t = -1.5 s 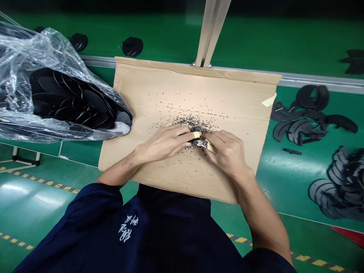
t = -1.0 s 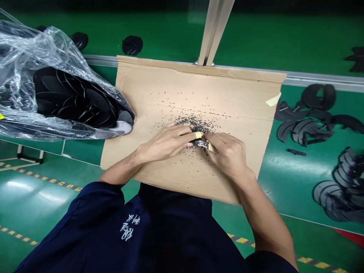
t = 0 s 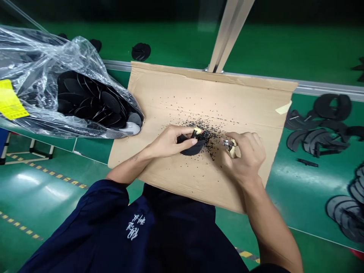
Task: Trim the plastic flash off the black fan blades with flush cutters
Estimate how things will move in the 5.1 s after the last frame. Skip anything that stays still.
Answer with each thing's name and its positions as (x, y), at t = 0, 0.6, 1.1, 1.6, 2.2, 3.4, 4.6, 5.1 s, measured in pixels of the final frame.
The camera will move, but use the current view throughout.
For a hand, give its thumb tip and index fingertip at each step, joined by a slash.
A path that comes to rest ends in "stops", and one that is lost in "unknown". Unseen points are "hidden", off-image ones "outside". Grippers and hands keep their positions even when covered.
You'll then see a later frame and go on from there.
flush cutters with yellow handles: (230, 147) (226, 144) (227, 157) (230, 162) (230, 163) (212, 148) (217, 157) (214, 161)
black fan blade assembly: (191, 143) (200, 134) (201, 155) (202, 161) (202, 161) (192, 147) (207, 140) (209, 142)
black oval plastic blade: hidden hidden hidden hidden hidden hidden (188, 121) (200, 135)
left hand: (198, 139)/(198, 142) (200, 130)/(199, 121) (199, 151)/(200, 141) (198, 157)/(189, 155) (200, 158)/(192, 159) (173, 137)/(172, 133) (187, 117)/(183, 120) (190, 138)/(201, 139)
right hand: (223, 140)/(221, 135) (209, 142)/(211, 136) (207, 160)/(210, 158) (206, 165)/(212, 165) (208, 166)/(212, 165) (192, 147)/(202, 149) (217, 147)/(208, 146) (214, 146)/(206, 149)

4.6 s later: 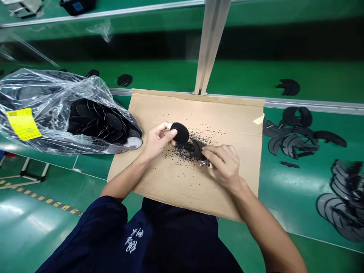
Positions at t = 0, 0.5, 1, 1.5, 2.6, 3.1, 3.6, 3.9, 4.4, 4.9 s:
flush cutters with yellow handles: (207, 163) (205, 168) (218, 162) (221, 152) (219, 156) (207, 161) (204, 162) (205, 163) (210, 157) (204, 166)
black fan blade assembly: (197, 149) (199, 150) (197, 146) (201, 150) (194, 150) (191, 158) (187, 159) (188, 160) (189, 155) (194, 147)
black oval plastic blade: (180, 133) (190, 145) (188, 144) (194, 150) (188, 150) hidden hidden hidden (185, 155) hidden
left hand: (178, 130)/(175, 133) (183, 148)/(191, 148) (182, 147)/(191, 147) (189, 156)/(194, 156) (192, 154)/(194, 145) (196, 162)/(199, 149) (195, 164)/(195, 154) (195, 165)/(196, 156) (190, 154)/(194, 146) (186, 139)/(180, 140)
right hand: (206, 154)/(198, 154) (203, 154)/(197, 157) (209, 152)/(204, 147) (204, 148)/(211, 152) (198, 154)/(203, 147) (193, 158)/(195, 157) (191, 162)/(193, 159) (188, 163)/(193, 159) (192, 156)/(197, 156) (204, 157)/(199, 154)

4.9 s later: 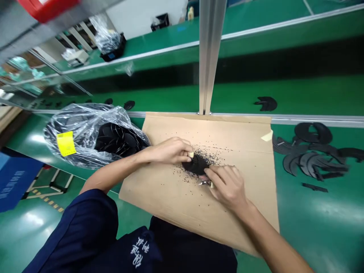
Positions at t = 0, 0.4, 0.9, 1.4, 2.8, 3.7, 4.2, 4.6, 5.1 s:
flush cutters with yellow handles: (207, 183) (212, 176) (218, 169) (225, 171) (208, 171) (208, 173) (213, 168) (211, 171) (211, 173)
black fan blade assembly: (196, 164) (171, 103) (148, 110) stops
black fan blade assembly: (266, 103) (266, 103) (266, 103) (257, 108) (199, 157) (193, 162) (191, 156) (189, 158) (188, 160)
left hand: (189, 155)/(183, 157) (169, 103)/(167, 101) (223, 129)/(219, 129) (262, 104)/(262, 103) (194, 162)/(190, 155) (197, 170)/(197, 158) (192, 160)/(185, 149) (192, 161)/(184, 154) (192, 162)/(183, 155)
right hand: (207, 174)/(202, 171) (211, 172)/(208, 164) (216, 173)/(208, 164) (221, 169)/(219, 168) (202, 172)/(204, 164) (202, 173)/(202, 168) (205, 168)/(208, 164) (203, 170)/(205, 164) (202, 172)/(204, 167)

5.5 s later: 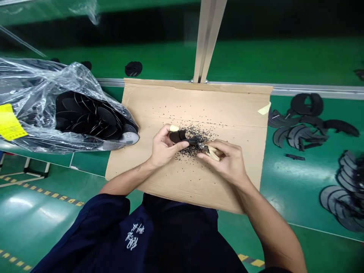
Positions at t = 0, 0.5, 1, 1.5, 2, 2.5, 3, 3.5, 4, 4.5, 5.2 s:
flush cutters with yellow handles: (210, 151) (212, 147) (217, 143) (208, 155) (201, 159) (220, 141) (225, 144) (226, 147) (226, 148) (226, 161) (217, 158)
black fan blade assembly: (184, 138) (182, 137) (196, 146) (197, 145) (197, 139) (201, 149) (204, 151) (202, 148) (203, 149) (199, 155) (196, 153)
black oval plastic blade: (130, 130) (130, 130) (131, 133) (173, 145) (182, 135) (189, 143) (186, 135) (194, 144) (195, 146) hidden hidden
left hand: (190, 140)/(177, 133) (187, 130)/(177, 124) (133, 135)/(135, 133) (174, 140)/(174, 138) (186, 131)/(184, 129) (195, 140)/(191, 140) (190, 132)/(182, 117) (195, 139)/(192, 129) (199, 144)/(201, 133) (206, 157)/(209, 145) (199, 155)/(207, 147)
right hand: (197, 152)/(201, 150) (198, 145)/(201, 139) (201, 142)/(202, 141) (205, 149)/(202, 149) (200, 151)/(197, 148) (206, 142)/(212, 136) (206, 143)/(215, 143) (207, 146)/(214, 143) (205, 147)/(214, 146) (204, 155)/(212, 155) (200, 153)/(205, 152)

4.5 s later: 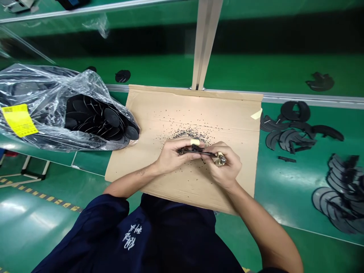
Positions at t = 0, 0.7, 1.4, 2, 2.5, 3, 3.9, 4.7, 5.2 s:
flush cutters with yellow handles: (220, 159) (212, 156) (213, 149) (205, 159) (212, 144) (206, 142) (208, 147) (206, 146) (210, 139)
black fan blade assembly: (195, 151) (195, 153) (190, 146) (192, 145) (169, 76) (162, 76) (150, 77) stops
black fan blade assembly: (320, 82) (320, 82) (320, 82) (320, 82) (320, 82) (320, 82) (277, 78) (191, 139) (195, 143)
black oval plastic blade: hidden hidden hidden hidden hidden hidden hidden (117, 122) (137, 125)
left hand: (202, 155)/(205, 144) (196, 153)/(202, 145) (190, 142)/(187, 136) (191, 146)/(194, 148) (169, 74)/(169, 72) (227, 105)/(218, 107) (273, 73)/(273, 76) (116, 115)/(122, 115) (138, 125)/(138, 124)
right hand: (200, 154)/(207, 153) (197, 152)/(201, 151) (196, 147)/(203, 148) (201, 152)/(196, 152) (206, 144)/(210, 142) (204, 147)/(203, 141) (213, 147)/(209, 141) (191, 142)/(194, 140) (195, 138)/(199, 140)

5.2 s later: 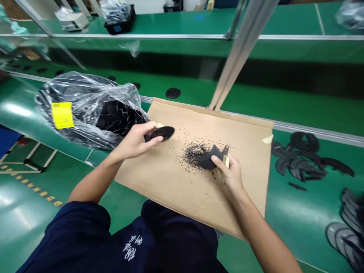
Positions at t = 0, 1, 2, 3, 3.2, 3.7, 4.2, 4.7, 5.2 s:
flush cutters with yellow handles: (226, 157) (227, 161) (221, 161) (220, 163) (219, 164) (218, 167) (218, 170) stops
black fan blade assembly: (209, 159) (210, 160) (208, 161) (205, 164) (203, 163) (200, 161) (200, 163) (200, 167) (200, 168)
black oval plastic blade: (161, 134) (193, 147) (201, 158) (201, 161) (200, 160) (197, 159) hidden hidden hidden
left hand: (163, 135)/(161, 134) (194, 146)/(192, 139) (198, 156)/(210, 145) (201, 158)/(211, 147) (202, 158)/(208, 147) (203, 159)/(200, 159) (205, 168)/(206, 157) (203, 167)/(207, 159) (203, 168)/(207, 160)
right hand: (212, 154)/(213, 156) (212, 156)/(214, 158) (207, 159)/(207, 156) (206, 161)/(205, 158) (205, 162)/(204, 157) (203, 164)/(207, 159) (207, 164)/(206, 163) (205, 166)/(204, 165) (205, 166)/(204, 165)

